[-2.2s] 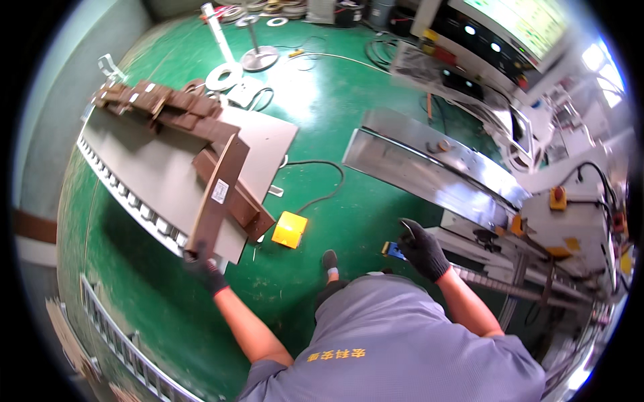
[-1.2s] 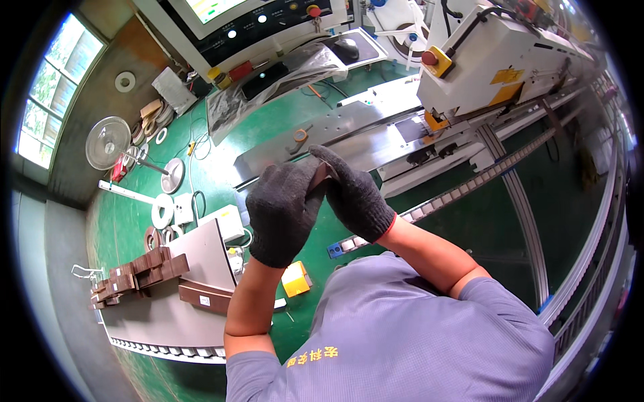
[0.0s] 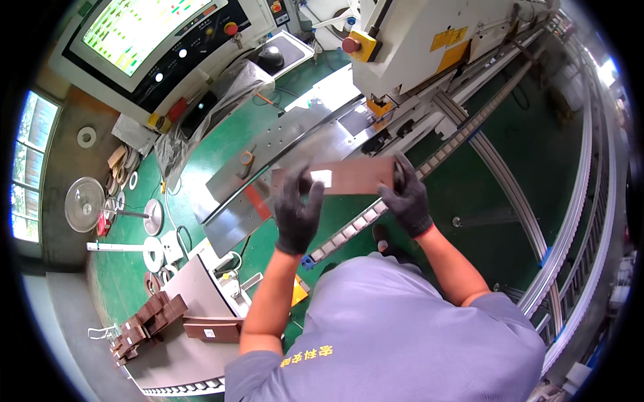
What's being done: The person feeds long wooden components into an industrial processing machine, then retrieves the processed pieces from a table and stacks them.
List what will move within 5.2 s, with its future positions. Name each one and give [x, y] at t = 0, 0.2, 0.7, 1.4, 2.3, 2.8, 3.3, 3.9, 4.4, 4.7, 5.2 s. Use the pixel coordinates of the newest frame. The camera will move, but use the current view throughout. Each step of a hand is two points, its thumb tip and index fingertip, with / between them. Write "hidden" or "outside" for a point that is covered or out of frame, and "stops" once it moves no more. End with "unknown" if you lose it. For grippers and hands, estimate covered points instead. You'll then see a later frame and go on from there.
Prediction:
narrow brown wooden board: [334, 177] [363, 194] [380, 156] [431, 130] hidden hidden hidden hidden hidden hidden hidden
narrow brown wooden board: [212, 332] [212, 332] [212, 332] [212, 332] [213, 333] [216, 345] [164, 275] [264, 197] [299, 190] [311, 183] [326, 178]
left hand: [323, 185]/[307, 165] [348, 203]/[319, 189] [382, 168]/[361, 150] [430, 131]/[407, 115] [244, 318]/[242, 341] [258, 360]/[252, 359] [200, 259]/[189, 254] [286, 190]/[273, 182] [310, 184]/[299, 177] [315, 179]/[305, 174] [326, 177]/[315, 171]
right hand: [383, 187]/[397, 152] [414, 217]/[423, 201] [403, 210]/[421, 190] [453, 169]/[464, 149] [300, 234]/[281, 218] [282, 263]/[262, 248] [267, 226]/[244, 201] [296, 190]/[286, 157] [317, 192]/[310, 157] [319, 184]/[314, 150] [331, 183]/[327, 149]

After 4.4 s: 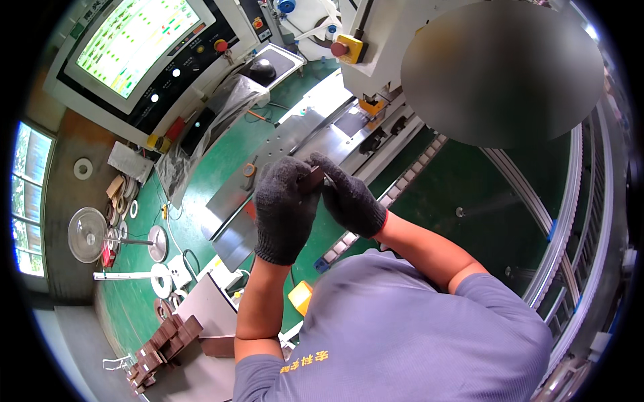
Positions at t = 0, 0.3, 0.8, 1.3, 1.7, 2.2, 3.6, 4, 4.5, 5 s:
narrow brown wooden board: [312, 179] [322, 171] [336, 165] [345, 160] [371, 155] [373, 160] hidden hidden hidden hidden
wide brown wooden board: [221, 347] [221, 347] [221, 347] [221, 347] [221, 347] [221, 347] [221, 347] [236, 346] [220, 358] [231, 218]
left hand: [317, 181]/[307, 174] [321, 175]/[312, 171] [332, 172]/[321, 167] [336, 168]/[330, 163] [396, 176]/[395, 146] [374, 176]/[355, 159] [267, 298]/[272, 299] [280, 336]/[282, 335] [298, 356]/[288, 354] [275, 222]/[276, 211]
right hand: [324, 189]/[314, 155] [326, 181]/[317, 148] [336, 179]/[329, 146] [339, 173]/[332, 138] [395, 180]/[421, 142] [411, 212]/[424, 196] [398, 177]/[390, 158] [310, 233]/[291, 223] [297, 275]/[281, 266] [383, 205]/[372, 196]

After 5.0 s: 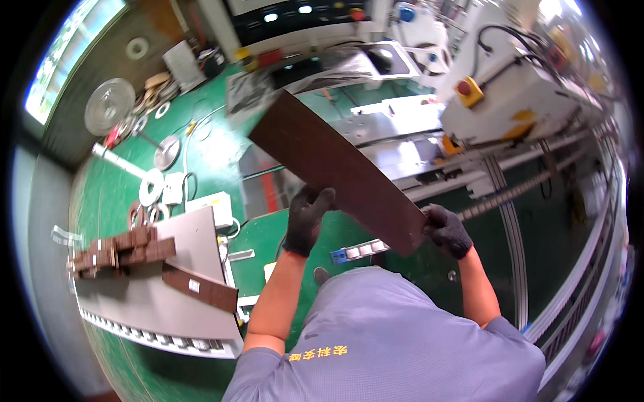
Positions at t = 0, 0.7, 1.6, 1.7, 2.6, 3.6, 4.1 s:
wide brown wooden board: [340, 171] [449, 188] [499, 181] [490, 182] hidden hidden hidden
wide brown wooden board: [199, 287] [199, 287] [199, 287] [199, 287] [202, 285] [252, 252] [416, 206]
left hand: [333, 196]/[337, 187] [419, 203]/[407, 178] [475, 184]/[465, 164] [469, 178]/[469, 163] [243, 296]/[252, 300] [256, 255]/[260, 245] [398, 200]/[398, 205]
right hand: [425, 233]/[419, 221] [451, 260]/[453, 261] [486, 241]/[499, 235] [495, 234]/[507, 230] [382, 224]/[375, 206] [339, 220]/[338, 207] [432, 279]/[466, 253]

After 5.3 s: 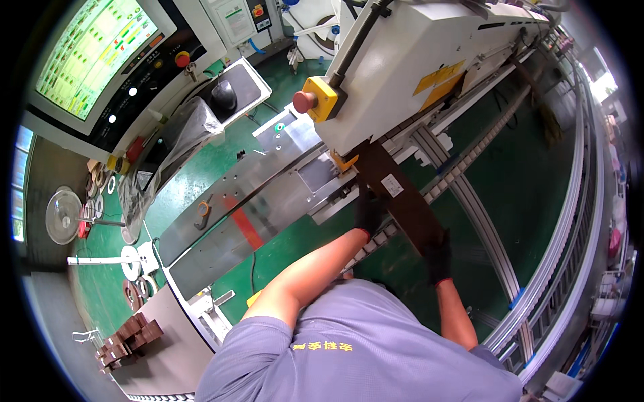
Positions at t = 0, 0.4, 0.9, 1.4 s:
wide brown wooden board: [397, 195] [433, 165] hidden hidden
left hand: [389, 197]/[363, 172] [377, 171]/[362, 150] [254, 351]/[250, 346] [265, 397]/[266, 394]
right hand: [426, 244]/[445, 228] [461, 204]/[471, 193] [309, 292]/[300, 281] [232, 351]/[234, 352]

